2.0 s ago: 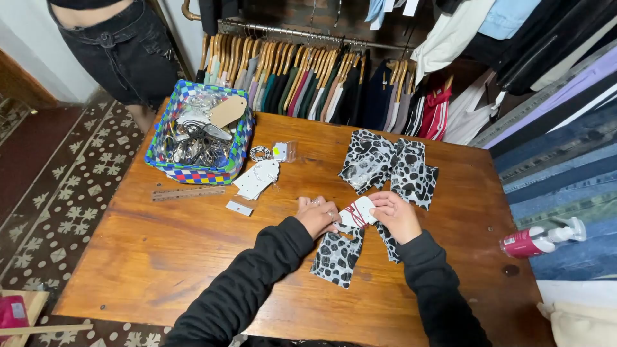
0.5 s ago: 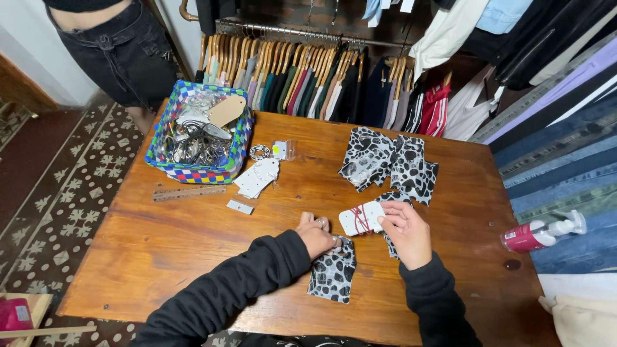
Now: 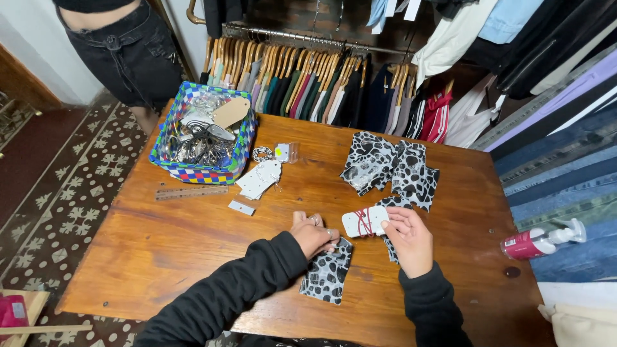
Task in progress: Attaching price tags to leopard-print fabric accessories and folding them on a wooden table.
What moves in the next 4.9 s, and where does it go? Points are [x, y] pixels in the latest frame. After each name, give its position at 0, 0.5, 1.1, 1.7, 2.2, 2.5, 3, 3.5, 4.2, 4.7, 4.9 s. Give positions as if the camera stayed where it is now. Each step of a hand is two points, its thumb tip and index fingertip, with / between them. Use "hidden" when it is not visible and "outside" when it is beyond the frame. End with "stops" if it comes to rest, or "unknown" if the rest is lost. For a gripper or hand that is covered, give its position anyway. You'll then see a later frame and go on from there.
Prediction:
white card with red cord: [365, 222] [377, 220] [366, 218] [356, 229] [360, 226] [358, 231] [358, 235] [349, 225] [349, 236] [352, 231] [354, 230]
leopard-print bag: [327, 272] [326, 257] [334, 256] [323, 251] [339, 243] [328, 258] [336, 249] [330, 255] [340, 274] [346, 267] [345, 263]
left hand: [341, 251]/[332, 243] [341, 231]/[335, 233] [337, 234]/[333, 226] [336, 235]/[330, 228] [348, 233]/[341, 224] [350, 237]/[343, 225] [355, 237]/[348, 230] [348, 225]/[340, 220] [348, 230]/[341, 228] [351, 225]/[345, 225] [353, 224]/[346, 224]
right hand: [383, 223]/[389, 208] [396, 222]/[400, 206] [385, 222]/[393, 204] [373, 230]/[371, 212] [374, 227]/[371, 208] [371, 231]/[369, 214] [365, 235]/[365, 220] [367, 244]/[370, 237] [366, 241]/[366, 242] [369, 234]/[368, 236] [366, 230]/[366, 237]

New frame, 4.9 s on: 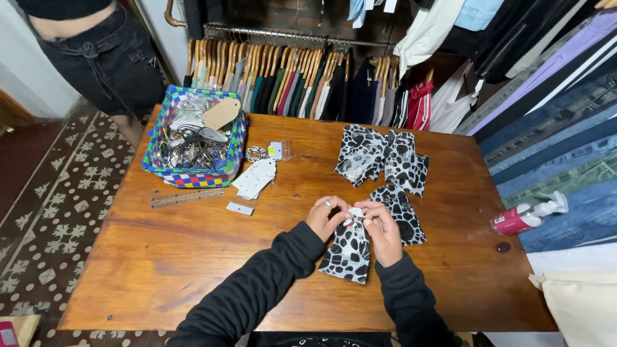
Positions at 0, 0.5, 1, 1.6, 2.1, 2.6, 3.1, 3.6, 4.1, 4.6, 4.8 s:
leopard-print bag: [347, 251] [340, 247] [352, 251] [348, 224] [352, 220] [360, 223] [364, 187] [389, 171] [393, 165] [392, 170] [392, 170]
stack of leopard-print bags: [399, 213] [399, 213] [399, 213] [399, 213] [399, 213] [399, 213] [397, 215] [383, 233] [381, 229] [369, 213] [346, 212]
left hand: [351, 212]/[344, 213] [348, 206]/[344, 210] [347, 210]/[345, 212] [327, 190]/[356, 198] [353, 221]/[352, 183] [354, 215]/[354, 197] [359, 164]/[361, 167] [384, 149]/[385, 146] [387, 153]/[393, 138] [342, 211]/[336, 206] [336, 212]/[310, 196]
right hand: [365, 217]/[366, 224] [359, 217]/[361, 221] [364, 219]/[366, 221] [357, 214]/[363, 209] [364, 216]/[371, 212] [370, 219]/[375, 213] [392, 224]/[410, 203] [385, 250]/[393, 230] [388, 241]/[392, 220] [379, 227]/[386, 216] [370, 218]/[364, 211]

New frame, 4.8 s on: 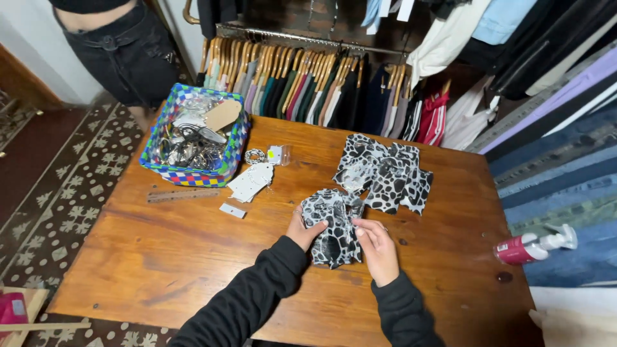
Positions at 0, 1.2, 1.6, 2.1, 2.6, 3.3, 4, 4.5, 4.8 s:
stack of leopard-print bags: [333, 225] [311, 193] stops
leopard-print bag: hidden [346, 251] [346, 255] [348, 255] [334, 261] [351, 237] [345, 228] [341, 220] [338, 216]
white jewelry tag cards: [250, 181] [250, 181] [250, 181] [250, 181] [250, 181] [250, 181] [256, 184] [268, 181] [302, 164]
left hand: [326, 222]/[304, 204] [339, 223]/[345, 214] [342, 226]/[345, 209] [340, 216]/[346, 229] [344, 225]/[349, 225] [353, 254]/[350, 205] [347, 242]/[345, 227] [345, 242]/[344, 229] [341, 235]/[331, 194]
right hand: [357, 233]/[353, 225] [360, 231]/[361, 221] [359, 231]/[359, 228] [359, 233]/[361, 237] [341, 257]/[363, 257] [356, 220]/[352, 225] [272, 166]/[270, 171] [282, 171]/[281, 163] [325, 158]/[328, 137]

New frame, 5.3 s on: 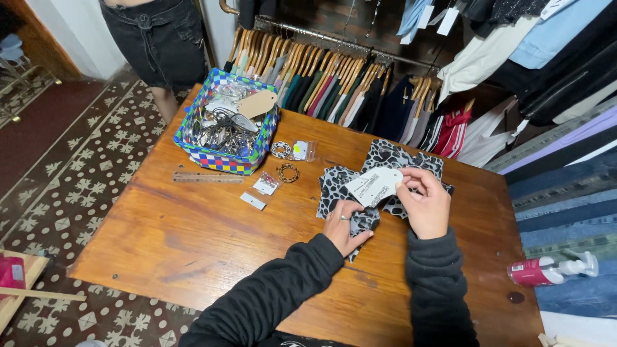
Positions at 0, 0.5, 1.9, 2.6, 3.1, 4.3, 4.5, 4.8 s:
leopard-print bag: [362, 227] [360, 242] [362, 253] [359, 235] [365, 241] [363, 244] [364, 237] [362, 247]
white jewelry tag cards: [374, 186] [389, 203] [386, 220] [366, 220] [368, 224] hidden hidden hidden
left hand: [372, 232]/[362, 208] [354, 211]/[363, 206] [361, 213]/[361, 215] [356, 211]/[357, 213] [357, 214]/[355, 217] [358, 219]/[358, 220] [355, 213]/[356, 216] [354, 212]/[352, 214]
right hand: [398, 187]/[401, 169] [413, 203]/[415, 188] [409, 218]/[407, 201] [379, 220]/[374, 213] [386, 227]/[384, 217] [381, 226]/[375, 220] [385, 229]/[377, 222] [368, 234]/[370, 214]

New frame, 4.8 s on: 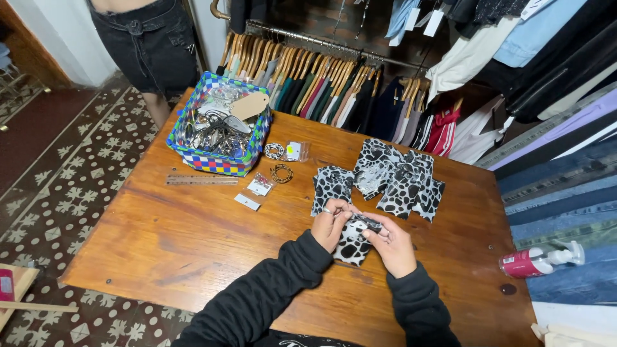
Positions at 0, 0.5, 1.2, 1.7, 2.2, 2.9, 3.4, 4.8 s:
leopard-print bag: [356, 240] [428, 213] [432, 208] stops
leopard-print bag: hidden hidden hidden [356, 234] [361, 245] [352, 255] [340, 255] [372, 228]
left hand: [348, 210]/[346, 212] [344, 218]/[342, 199] [342, 207]/[337, 208] [346, 210]/[336, 186] [344, 207]/[351, 207] [350, 222]/[351, 223] [352, 219]/[353, 211] [368, 249]/[360, 209]
right hand: [362, 232]/[364, 212] [442, 193]/[448, 183] [396, 208]/[397, 199] [360, 217]/[374, 187] [365, 220]/[365, 207] [356, 230]/[357, 224] [349, 248]/[352, 233] [278, 226]/[272, 218]

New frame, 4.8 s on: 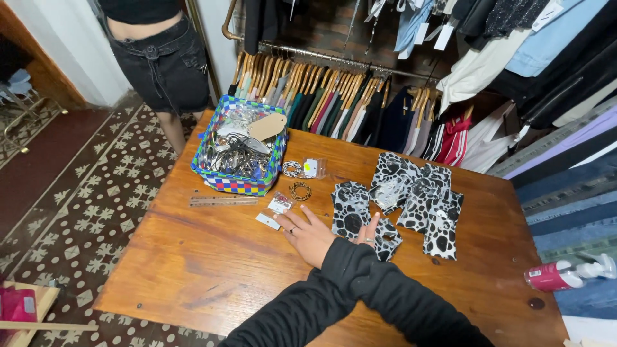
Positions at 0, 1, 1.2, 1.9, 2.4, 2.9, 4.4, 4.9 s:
leopard-print bag: [385, 239] [374, 232] [373, 234] [378, 238] [386, 246] [410, 230] [426, 222] [426, 222]
clear jewelry packet with white header: [275, 211] [391, 204] [390, 214] [386, 224] hidden hidden hidden hidden
left hand: [382, 260]/[371, 220] [383, 250]/[363, 207] [382, 252]/[364, 207] [386, 253]/[372, 211] [386, 247]/[380, 218] [360, 223]/[357, 205] [363, 231]/[358, 227] [364, 236]/[362, 228]
right hand: [291, 239]/[285, 232] [411, 226]/[409, 208] [416, 229]/[407, 216] [396, 240]/[398, 231] [401, 249]/[408, 243] [412, 226]/[427, 210] [373, 239]/[371, 234] [374, 238]/[372, 233]

